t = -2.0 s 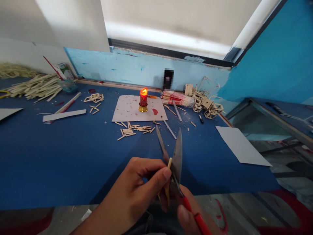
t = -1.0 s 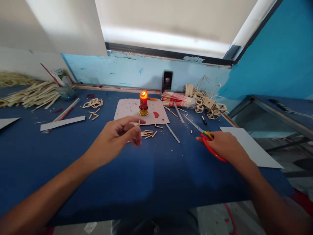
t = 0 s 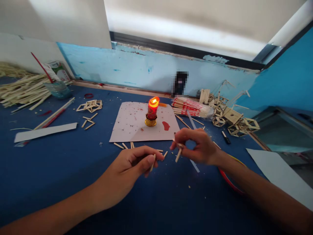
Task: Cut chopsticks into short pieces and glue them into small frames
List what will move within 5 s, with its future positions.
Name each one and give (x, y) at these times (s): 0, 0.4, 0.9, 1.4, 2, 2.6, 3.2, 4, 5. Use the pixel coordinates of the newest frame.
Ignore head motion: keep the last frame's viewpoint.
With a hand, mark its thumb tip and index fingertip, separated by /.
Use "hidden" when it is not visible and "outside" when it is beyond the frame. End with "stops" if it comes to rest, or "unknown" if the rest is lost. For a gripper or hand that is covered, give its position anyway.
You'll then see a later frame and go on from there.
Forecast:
short chopstick piece: (153, 163) (155, 165) (158, 162) (159, 163) (155, 162) (160, 162) (160, 165) (156, 164) (159, 162)
L-shaped pair of glued chopstick pieces: (180, 150) (171, 164) (163, 161) (162, 162) (164, 162) (165, 159) (166, 161) (173, 152) hidden
left hand: (157, 154)/(163, 160) (159, 161)/(159, 160) (162, 162)/(162, 159) (161, 165)/(162, 161) (158, 155)/(160, 152) (164, 168)/(165, 173) (164, 175)/(162, 177) (160, 164)/(163, 167) (163, 171)/(162, 169)
right hand: (177, 146)/(174, 146) (166, 157)/(169, 155) (163, 163)/(163, 161) (162, 164)/(162, 162) (165, 167)/(163, 159) (165, 162)/(165, 159) (164, 163)/(164, 161) (174, 152)/(171, 162) (167, 187)/(164, 184)

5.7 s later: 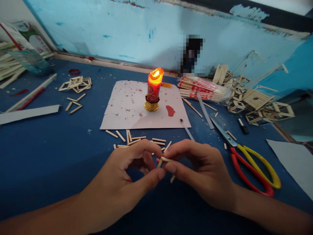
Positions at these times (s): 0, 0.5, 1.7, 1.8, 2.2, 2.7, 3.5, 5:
short chopstick piece: (160, 163) (160, 163) (161, 157) (161, 157) (159, 162) (160, 163) (158, 168) (160, 156)
L-shaped pair of glued chopstick pieces: (172, 164) (166, 161) (164, 156) (165, 156) (172, 162) (174, 166) (168, 162) (180, 155)
left hand: (166, 167)/(166, 160) (163, 167)/(166, 165) (160, 160)/(168, 160) (161, 159)/(167, 160) (160, 159)/(166, 158) (163, 161)/(169, 162) (165, 157)/(168, 152) (156, 158)/(167, 160)
right hand: (164, 168)/(163, 160) (164, 167)/(164, 164) (165, 161)/(163, 159) (165, 162)/(163, 158) (165, 163)/(167, 161) (166, 166)/(169, 159) (167, 168)/(168, 162) (174, 148)/(173, 145)

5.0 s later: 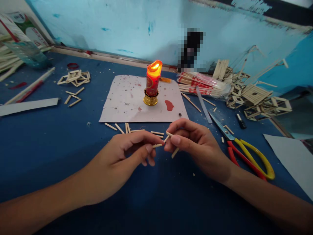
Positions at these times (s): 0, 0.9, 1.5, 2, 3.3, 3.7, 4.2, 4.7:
L-shaped pair of glued chopstick pieces: (176, 144) (169, 146) (174, 149) (178, 153) (169, 142) (170, 142) (174, 144) (176, 147)
left hand: (153, 147)/(163, 150) (161, 144)/(165, 150) (162, 143)/(166, 147) (165, 145)/(167, 147) (160, 142)/(165, 134) (160, 145)/(167, 138) (160, 143)/(165, 137) (164, 145)/(168, 138)
right hand: (170, 137)/(169, 134) (163, 146)/(165, 143) (164, 143)/(168, 145) (166, 146)/(170, 146) (167, 146)/(172, 165) (167, 143)/(170, 165) (171, 132)/(164, 157) (173, 136)/(168, 135)

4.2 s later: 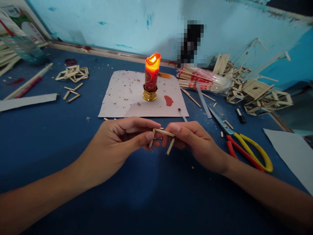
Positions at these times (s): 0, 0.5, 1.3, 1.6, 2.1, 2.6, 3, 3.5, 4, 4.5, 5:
short chopstick piece: (152, 138) (154, 141) (156, 145) (156, 146) (155, 147) (155, 146) (150, 146) (153, 141) hidden hidden hidden
L-shaped pair of glued chopstick pieces: (172, 136) (174, 138) (176, 147) (176, 149) (175, 148) (173, 149) (182, 151) (188, 151) stops
translucent glue stick with burnt tip: (184, 118) (184, 118) (184, 118) (184, 118) (184, 118) (184, 118) (184, 118) (184, 118) (200, 130) hidden hidden
left hand: (157, 135)/(163, 128) (162, 137)/(166, 130) (162, 141)/(164, 137) (162, 144)/(164, 139) (162, 143)/(162, 139) (161, 143)/(162, 140) (159, 137)/(159, 133) (157, 140)/(159, 142) (139, 119)/(141, 116) (138, 117)/(140, 112) (138, 128)/(147, 123)
right hand: (169, 124)/(162, 149) (171, 128)/(166, 127) (163, 141)/(164, 137) (163, 142)/(164, 138) (163, 142)/(164, 138) (161, 143)/(164, 140) (174, 149)/(170, 148) (184, 110)/(191, 113) (184, 117)/(186, 119) (222, 44)/(217, 30) (167, 30)/(172, 41)

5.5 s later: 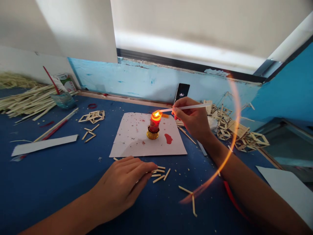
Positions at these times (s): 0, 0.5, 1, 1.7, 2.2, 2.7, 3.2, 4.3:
short chopstick piece: hidden hidden hidden (149, 162) (147, 166) (147, 174) (147, 175) (147, 172)
translucent glue stick with burnt tip: (186, 108) (183, 112) (182, 112) (182, 113) hidden (153, 163) (146, 162) (163, 165)
left hand: (149, 173)/(158, 169) (148, 175)/(157, 170) (148, 175)/(158, 169) (152, 162)/(153, 160) (150, 162)/(150, 162) (151, 168)/(151, 172) (151, 168)/(151, 171) (151, 165)/(150, 170)
right hand: (173, 110)/(175, 111) (173, 113)/(175, 114) (174, 114)/(175, 115) (173, 114)/(173, 114) (186, 107)/(183, 120) (170, 150)/(169, 151) (167, 152)/(167, 153) (166, 158)/(167, 158)

